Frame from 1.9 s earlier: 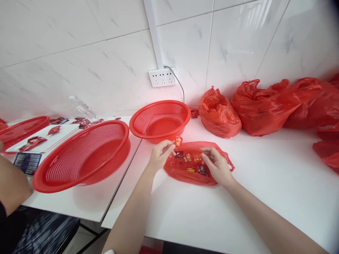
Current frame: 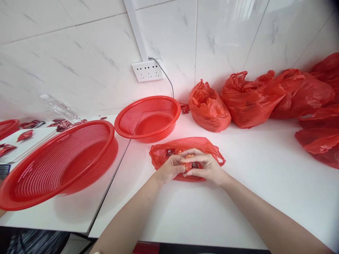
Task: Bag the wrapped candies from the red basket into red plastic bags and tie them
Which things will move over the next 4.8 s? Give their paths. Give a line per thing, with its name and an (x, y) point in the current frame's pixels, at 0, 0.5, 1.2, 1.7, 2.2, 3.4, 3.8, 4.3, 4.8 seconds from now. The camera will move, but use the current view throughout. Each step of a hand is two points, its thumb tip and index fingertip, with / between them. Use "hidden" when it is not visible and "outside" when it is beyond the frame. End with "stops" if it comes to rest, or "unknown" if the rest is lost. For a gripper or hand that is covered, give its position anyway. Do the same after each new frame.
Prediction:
small red wrapped candy: (188, 167) (190, 166) (189, 164) (173, 153) (124, 141) (222, 129) (216, 134) (195, 157) (191, 155)
left hand: (186, 168)/(185, 171) (187, 165)/(188, 169) (186, 161)/(187, 170) (170, 152)/(171, 158) (123, 138)/(127, 143) (190, 162)/(193, 164) (189, 161)/(191, 164) (192, 164)/(192, 156) (189, 163)/(189, 163)
right hand: (187, 175)/(182, 162) (188, 169)/(188, 166) (188, 169)/(188, 164) (188, 165)/(187, 154) (192, 157)/(191, 150) (219, 131)/(217, 128) (215, 136)/(211, 134) (191, 162)/(193, 164) (193, 155)/(194, 168)

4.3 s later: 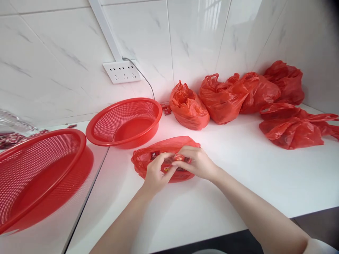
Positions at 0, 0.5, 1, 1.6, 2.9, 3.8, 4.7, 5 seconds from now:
small red wrapped candy: (179, 157) (174, 156) (173, 162) (173, 161) (175, 163) (175, 162) (168, 163) (170, 160)
left hand: (176, 165)/(175, 157) (173, 164)/(173, 165) (168, 163)/(170, 160) (165, 164)/(168, 161) (167, 164)/(171, 163) (169, 164)/(173, 162) (170, 160)/(171, 156) (167, 158)/(170, 157)
right hand: (174, 163)/(177, 165) (175, 156)/(178, 169) (177, 162)/(173, 158) (179, 161)/(175, 157) (179, 161)/(177, 161) (179, 161)/(177, 160) (174, 167)/(172, 158) (172, 164)/(175, 158)

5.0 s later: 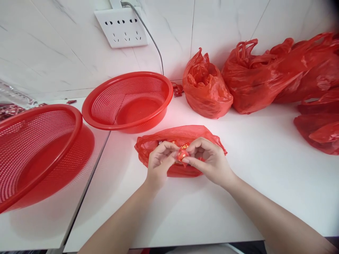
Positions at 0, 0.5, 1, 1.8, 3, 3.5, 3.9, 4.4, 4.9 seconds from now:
small red wrapped candy: (182, 155) (184, 151) (186, 156) (182, 151) (88, 112) hidden hidden hidden hidden
red plastic mesh basket: (129, 102) (129, 102) (129, 102) (129, 102) (154, 114) (168, 117) (166, 116) (161, 114) (126, 84)
left hand: (178, 152)/(182, 152) (183, 159)/(184, 151) (182, 160)/(185, 155) (184, 154)/(181, 154) (95, 117)/(99, 120) unknown
right hand: (185, 160)/(189, 154) (188, 158)/(188, 151) (190, 158)/(189, 156) (186, 156)/(189, 157) (188, 132)/(185, 134) (212, 139)/(209, 142) (209, 136)/(200, 142) (188, 130)/(185, 135) (194, 122)/(189, 128)

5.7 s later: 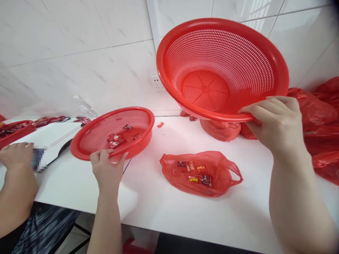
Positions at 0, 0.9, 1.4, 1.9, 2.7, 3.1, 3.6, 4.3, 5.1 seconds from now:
red plastic mesh basket: (221, 71) (75, 156) (67, 165) (83, 153) stops
red plastic mesh basket: (114, 134) (143, 127) (177, 118) stops
red plastic bag with candies: (198, 174) (198, 174) (198, 174) (198, 174) (196, 140) (209, 125) (205, 156) (202, 127) (201, 138)
right hand: (249, 112)/(242, 115) (130, 163)/(126, 167) (102, 169)/(100, 172) (160, 161)/(152, 151) (270, 100)/(279, 79) (241, 105)/(276, 63) (202, 144)/(200, 118) (212, 118)/(205, 121) (200, 131)/(198, 131)

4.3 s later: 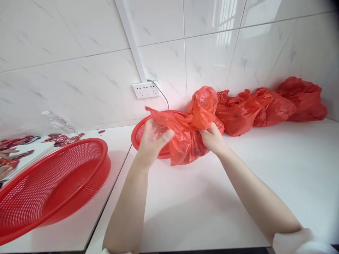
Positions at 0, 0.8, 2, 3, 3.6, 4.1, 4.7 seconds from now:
red plastic bag with candies: (185, 138) (186, 150) (180, 173) (185, 163) (187, 158) (188, 155) (213, 173)
left hand: (175, 132)/(167, 117) (178, 127)/(183, 127) (175, 129)/(189, 130) (185, 140)/(188, 141) (183, 132)/(185, 138) (165, 136)/(171, 137) (186, 154)/(187, 149)
right hand: (196, 125)/(190, 128) (185, 140)/(183, 140) (198, 134)/(197, 134) (191, 151)/(179, 132) (194, 130)/(193, 134) (217, 111)/(209, 118) (205, 165)/(201, 147)

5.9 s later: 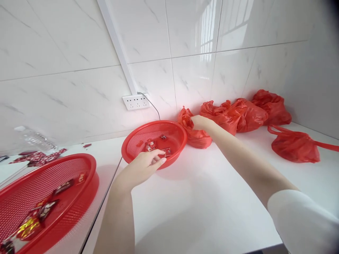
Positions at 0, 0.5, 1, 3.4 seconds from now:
empty red plastic bag: hidden hidden (194, 120) (194, 171)
left hand: (166, 158)/(167, 154) (165, 158)/(167, 155) (167, 158)/(168, 155) (177, 176)/(164, 182)
right hand: (193, 125)/(191, 123) (192, 130)/(188, 127) (200, 111)/(195, 116) unknown

